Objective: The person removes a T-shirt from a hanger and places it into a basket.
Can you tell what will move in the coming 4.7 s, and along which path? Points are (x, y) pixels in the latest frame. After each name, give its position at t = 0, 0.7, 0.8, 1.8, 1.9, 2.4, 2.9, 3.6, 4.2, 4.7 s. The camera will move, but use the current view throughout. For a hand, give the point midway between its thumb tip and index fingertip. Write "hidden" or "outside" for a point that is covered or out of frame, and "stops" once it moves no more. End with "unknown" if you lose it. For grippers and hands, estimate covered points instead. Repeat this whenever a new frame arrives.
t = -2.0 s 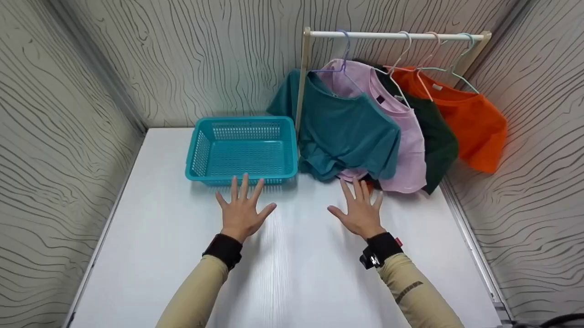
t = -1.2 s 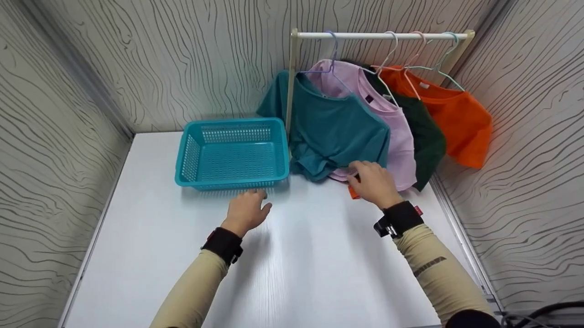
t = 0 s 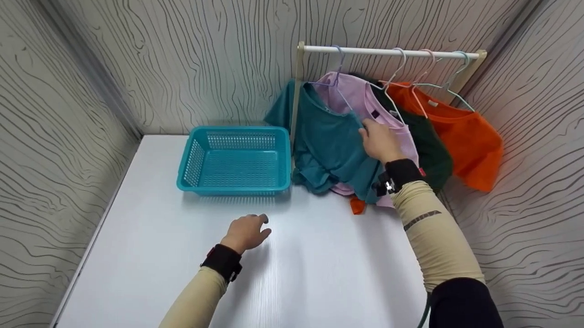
teal T-shirt: (330, 146) (345, 144) (346, 145) (360, 198) (361, 202) (347, 218) (336, 223) (331, 214) (331, 218) (331, 229)
lavender wire hanger: (337, 87) (357, 82) (359, 84) (360, 171) (359, 175) (354, 183) (348, 186) (366, 185) (358, 180) (335, 172)
left hand: (276, 234) (278, 236) (279, 236) (306, 183) (307, 189) (312, 215) (309, 217) (278, 219) (293, 221) (318, 233)
right hand: (369, 137) (392, 134) (396, 137) (417, 206) (417, 208) (400, 204) (353, 191) (374, 188) (366, 183) (343, 173)

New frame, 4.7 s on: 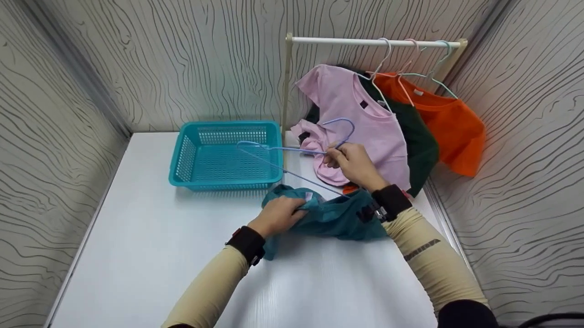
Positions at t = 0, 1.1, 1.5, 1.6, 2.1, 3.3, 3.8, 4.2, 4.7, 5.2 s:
teal T-shirt: (324, 217) (321, 218) (318, 220) (319, 219) (320, 221) (307, 229) (307, 229) (307, 229) (311, 232) (297, 248)
lavender wire hanger: (327, 160) (306, 156) (306, 156) (307, 156) (310, 158) (359, 83) (324, 82) (316, 84) stops
left hand: (312, 221) (324, 225) (319, 232) (322, 231) (321, 236) (269, 228) (267, 232) (289, 224) (320, 242) (295, 234)
right hand: (334, 161) (316, 154) (317, 153) (319, 155) (322, 157) (367, 80) (334, 93) (338, 112) (378, 157) (362, 198)

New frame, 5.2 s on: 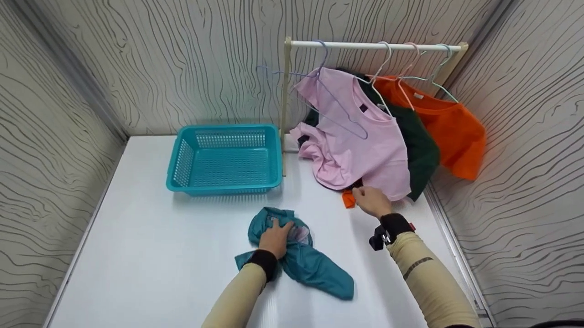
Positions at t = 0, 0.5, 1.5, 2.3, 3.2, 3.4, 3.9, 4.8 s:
teal T-shirt: (297, 253) (264, 208) (238, 171) (228, 174) stops
pink T-shirt: (356, 139) (356, 139) (356, 139) (356, 139) (355, 134) (356, 132) (362, 162) (350, 188)
white wire hanger: (372, 86) (372, 86) (372, 86) (372, 86) (360, 76) (368, 73) (382, 105) (350, 173)
left hand: (295, 239) (265, 186) (230, 167) (246, 179) (270, 219) (271, 220) (276, 221) (295, 196)
right hand: (362, 203) (356, 207) (357, 216) (400, 145) (388, 116) (395, 112) (417, 142) (395, 188)

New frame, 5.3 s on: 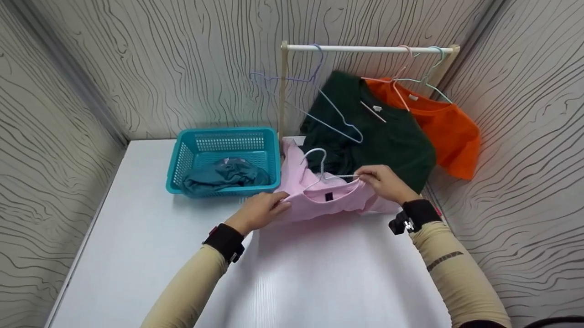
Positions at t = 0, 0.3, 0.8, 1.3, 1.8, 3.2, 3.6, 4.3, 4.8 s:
pink T-shirt: (324, 199) (317, 204) (315, 201) (319, 200) (318, 207) (310, 219) (310, 219) (310, 219) (305, 213)
white wire hanger: (322, 180) (317, 180) (324, 176) (349, 169) (337, 173) (335, 106) (320, 84) (302, 94) (302, 94)
left hand: (298, 211) (296, 210) (286, 207) (272, 224) (277, 224) (267, 233) (262, 234) (290, 229) (329, 242)
right hand: (363, 186) (335, 188) (332, 181) (360, 175) (348, 178) (345, 100) (326, 79) (334, 112) (341, 194)

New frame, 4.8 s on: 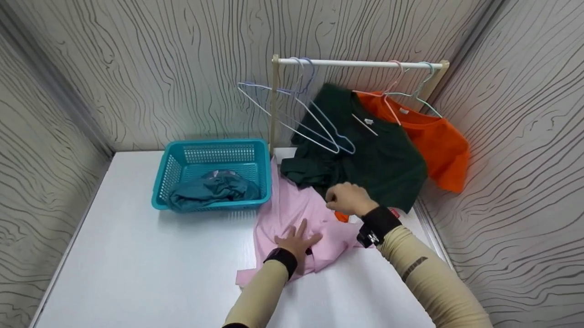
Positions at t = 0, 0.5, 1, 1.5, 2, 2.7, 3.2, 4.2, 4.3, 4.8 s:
pink T-shirt: (297, 228) (297, 255) (263, 218) (214, 152) (216, 170) (204, 176) stops
dark green T-shirt: (362, 153) (362, 153) (362, 153) (362, 153) (362, 153) (362, 153) (362, 153) (356, 166) (357, 162) (362, 178)
pink wire hanger: (384, 98) (384, 98) (384, 98) (384, 98) (384, 98) (384, 98) (384, 98) (371, 95) (372, 92) (377, 112)
left hand: (321, 258) (303, 275) (272, 200) (223, 131) (222, 171) (266, 232) (268, 242) (269, 247) (269, 247) (273, 249)
right hand: (333, 210) (343, 223) (347, 223) (345, 223) (344, 232) (385, 185) (414, 149) (390, 133) (392, 131) (401, 151)

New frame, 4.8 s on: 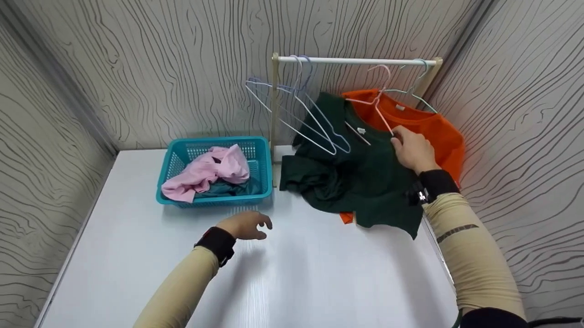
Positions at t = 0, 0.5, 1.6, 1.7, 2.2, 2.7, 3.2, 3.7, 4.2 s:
dark green T-shirt: (360, 171) (360, 188) (338, 191) (338, 191) (336, 197) (321, 211) (318, 217) stops
pink wire hanger: (375, 108) (382, 143) (340, 185) (343, 182) (351, 181) (339, 181) (335, 184) (344, 182) (318, 174)
left hand: (276, 241) (276, 242) (299, 200) (300, 197) (315, 214) (305, 214) (283, 212) (259, 218) (290, 223)
right hand: (398, 145) (407, 178) (376, 203) (377, 202) (383, 195) (343, 186) (342, 185) (352, 185) (327, 174)

